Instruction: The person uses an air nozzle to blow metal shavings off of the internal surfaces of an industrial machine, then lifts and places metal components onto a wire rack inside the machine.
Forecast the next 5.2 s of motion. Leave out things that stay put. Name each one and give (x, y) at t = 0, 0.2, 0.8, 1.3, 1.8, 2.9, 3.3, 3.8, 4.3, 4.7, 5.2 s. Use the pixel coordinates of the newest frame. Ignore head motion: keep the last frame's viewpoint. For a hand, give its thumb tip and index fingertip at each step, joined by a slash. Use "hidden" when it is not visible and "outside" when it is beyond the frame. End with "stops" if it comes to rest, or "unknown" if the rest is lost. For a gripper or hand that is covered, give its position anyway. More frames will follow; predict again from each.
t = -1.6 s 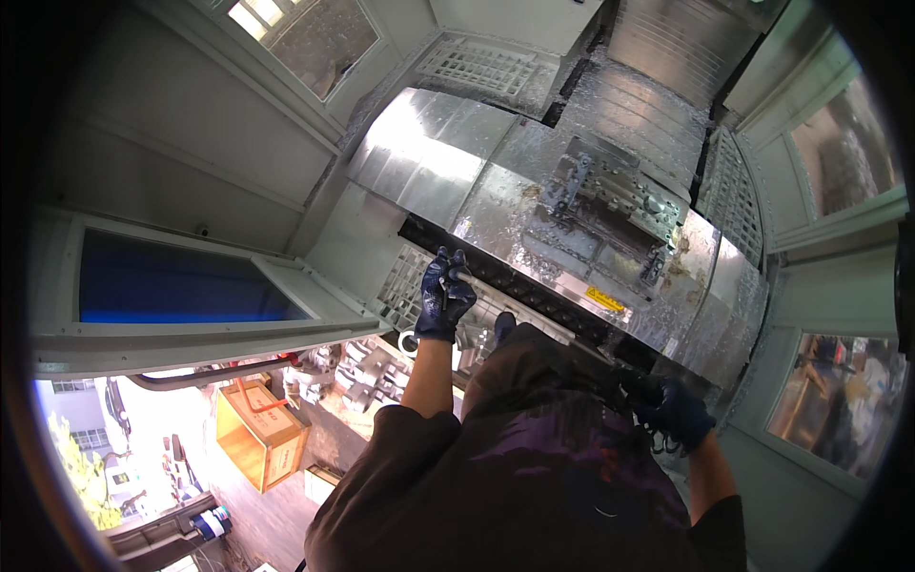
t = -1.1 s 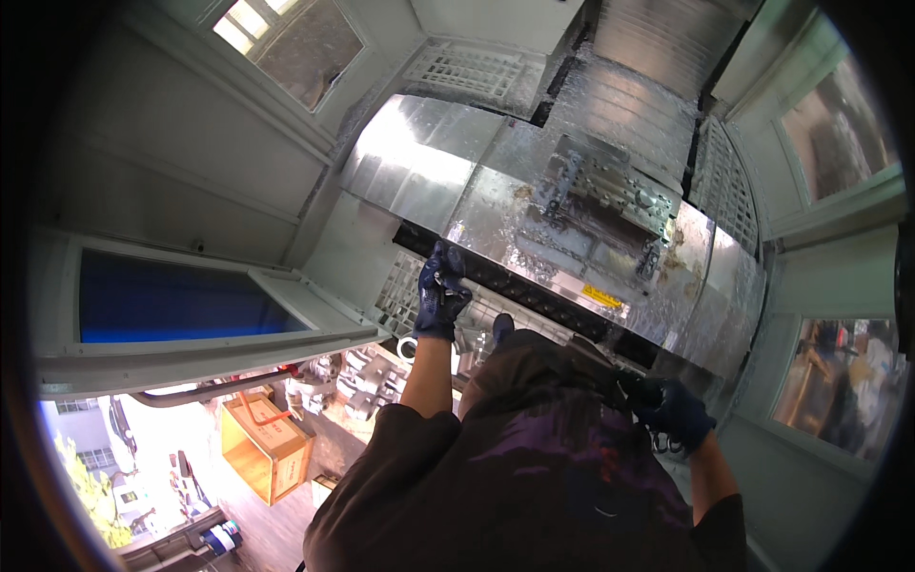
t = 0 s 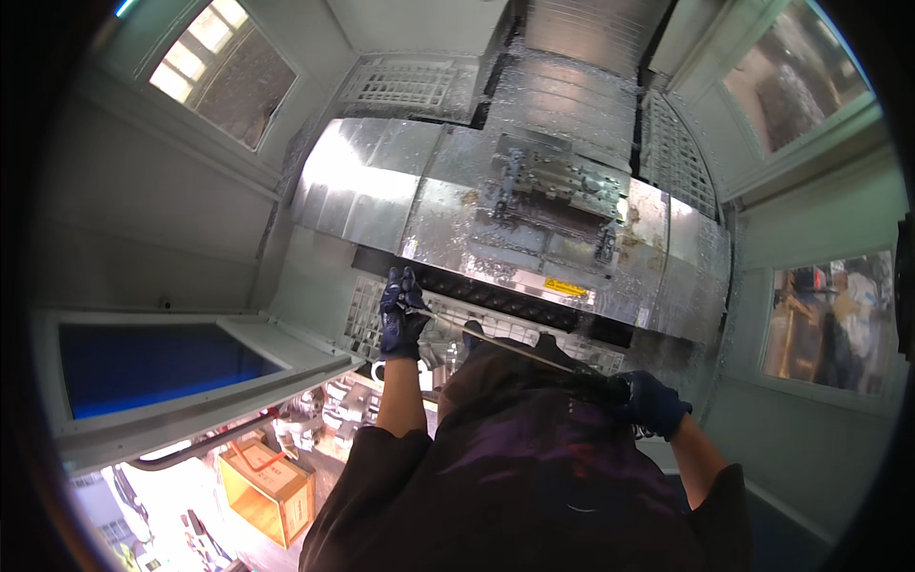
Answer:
green air blow gun with long nozzle: (595, 383) (594, 386) (599, 381) (598, 381) (602, 380) (586, 390) (572, 397) (582, 403) (625, 369) (581, 392) (541, 423)
small dark metal bolt: (405, 307) (408, 305) (406, 296) (411, 298) (415, 302) (416, 293) (413, 284) (453, 281) (525, 240) (556, 222) hidden
left hand: (395, 285)/(394, 268) (401, 274)/(410, 269) (393, 275)/(396, 268) (403, 275)/(410, 261) (402, 271)/(411, 267) (411, 262)/(417, 253) (410, 255)/(419, 250) (456, 246)/(461, 239) (546, 256)/(546, 251) (561, 224)/(559, 220) (576, 207)/(576, 199)
right hand: (605, 407)/(604, 390) (607, 410)/(608, 394) (605, 407)/(609, 393) (606, 409)/(609, 391) (608, 409)/(608, 389) (590, 417)/(597, 402) (576, 422)/(584, 413) (593, 428)/(598, 421) (611, 385)/(609, 372) (575, 395)/(578, 386) (530, 434)/(538, 422)

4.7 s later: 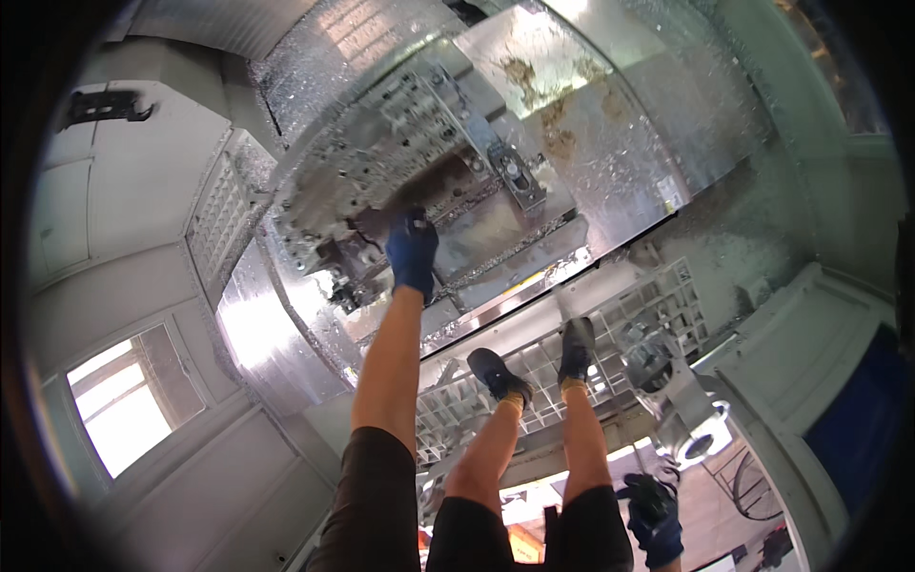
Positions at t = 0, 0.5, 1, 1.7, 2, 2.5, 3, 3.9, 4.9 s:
green air blow gun with long nozzle: (640, 489) (627, 483) (618, 474) (555, 361) (533, 322) (431, 352) outside outside outside
left hand: (427, 219)/(421, 215) (437, 154)/(429, 143) (429, 171)/(433, 155) (426, 429)/(428, 417) (420, 505)/(426, 509) outside outside outside outside/(481, 569)
right hand: (632, 504)/(631, 483) (618, 513)/(619, 493) (613, 490)/(615, 476) (550, 392)/(558, 375) (515, 360)/(514, 356) (439, 386)/(447, 391) outside outside outside

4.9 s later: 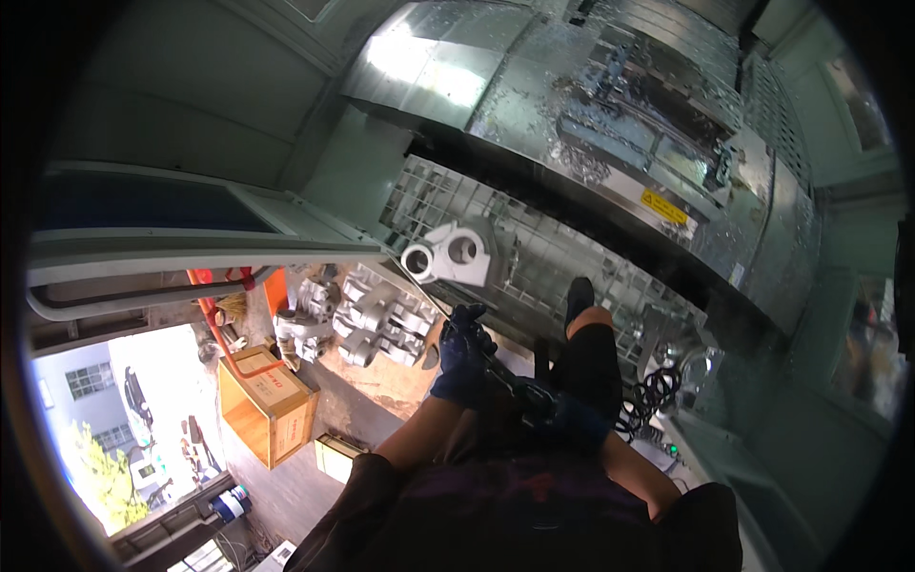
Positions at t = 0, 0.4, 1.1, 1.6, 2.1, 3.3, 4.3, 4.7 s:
green air blow gun with long nozzle: (526, 393) (599, 431) (630, 471) (534, 396) (525, 369) (570, 377) (581, 345) (589, 337)
machined aluminum housing with round bores: (450, 255) (450, 255) (450, 255) (469, 241) (466, 237) (472, 261) (464, 252) (458, 251)
left hand: (465, 305)/(486, 309) (400, 366)/(420, 351) (380, 379)/(389, 390) (452, 285)/(444, 268) (474, 232)/(450, 213) (488, 240)/(465, 222) (482, 235)/(453, 218) (482, 234)/(452, 220)
right hand: (528, 416)/(518, 387) (583, 461)/(593, 444) (603, 488)/(605, 480) (519, 415)/(520, 408) (515, 387)/(511, 392) (569, 400)/(561, 397) (584, 360)/(578, 369) (593, 358)/(590, 367)

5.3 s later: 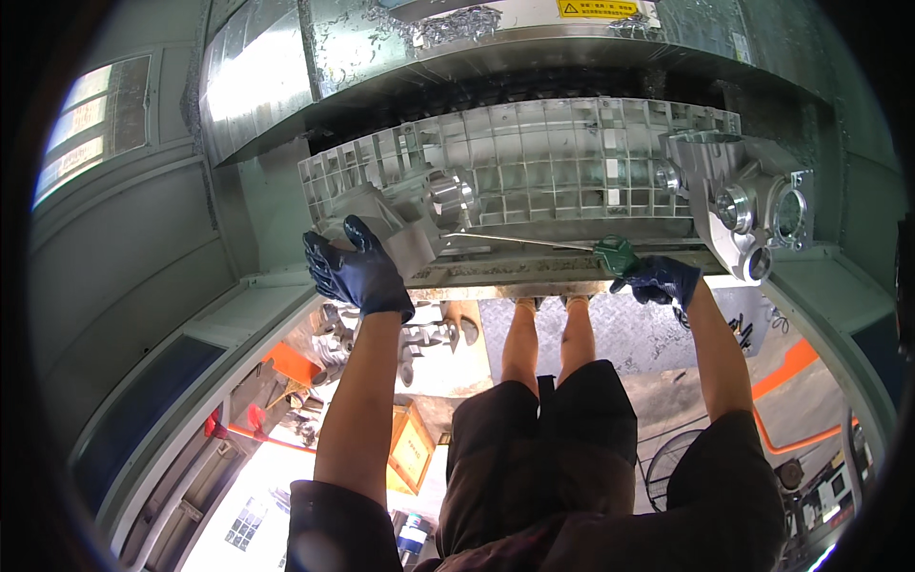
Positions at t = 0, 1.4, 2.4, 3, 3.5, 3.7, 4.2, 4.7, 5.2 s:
green air blow gun with long nozzle: (612, 255) (599, 220) (625, 237) (611, 233) (611, 237) (606, 243) (606, 242) (596, 191) (596, 191)
machined aluminum housing with round bores: (396, 225) (383, 229) (386, 220) (385, 222) (388, 219) (384, 222) (380, 221) (379, 217) (387, 221)
right hand: (632, 278)/(623, 287) (617, 249)/(608, 253) (633, 265)/(621, 272) (627, 261)/(616, 265) (619, 264)/(613, 270) (615, 270)/(608, 277) (616, 271)/(607, 278) (616, 219)/(608, 228) (612, 222)/(612, 231)

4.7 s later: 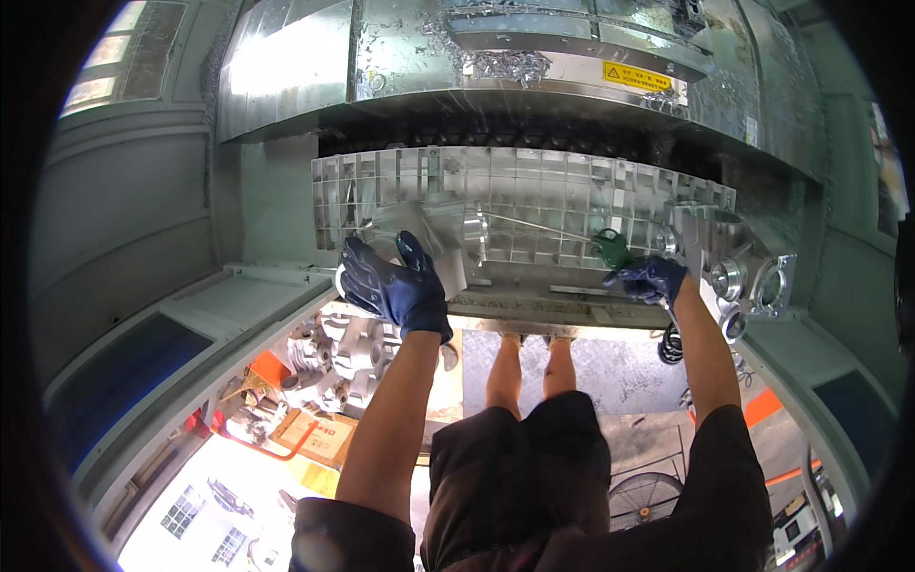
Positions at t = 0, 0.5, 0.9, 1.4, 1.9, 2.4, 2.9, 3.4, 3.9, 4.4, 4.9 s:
green air blow gun with long nozzle: (609, 249) (608, 248) (616, 276) (607, 299) (614, 275) (615, 246) (611, 270) (604, 356) (603, 350) (611, 299) (599, 304)
right hand: (624, 276)/(614, 282) (618, 278)/(616, 285) (622, 304)/(616, 308) (613, 323)/(606, 325) (622, 297)/(619, 301) (628, 267)/(618, 273) (618, 299)/(612, 303) (610, 380)/(600, 382) (609, 375)/(600, 376) (621, 323)/(614, 329) (613, 324)/(604, 331)

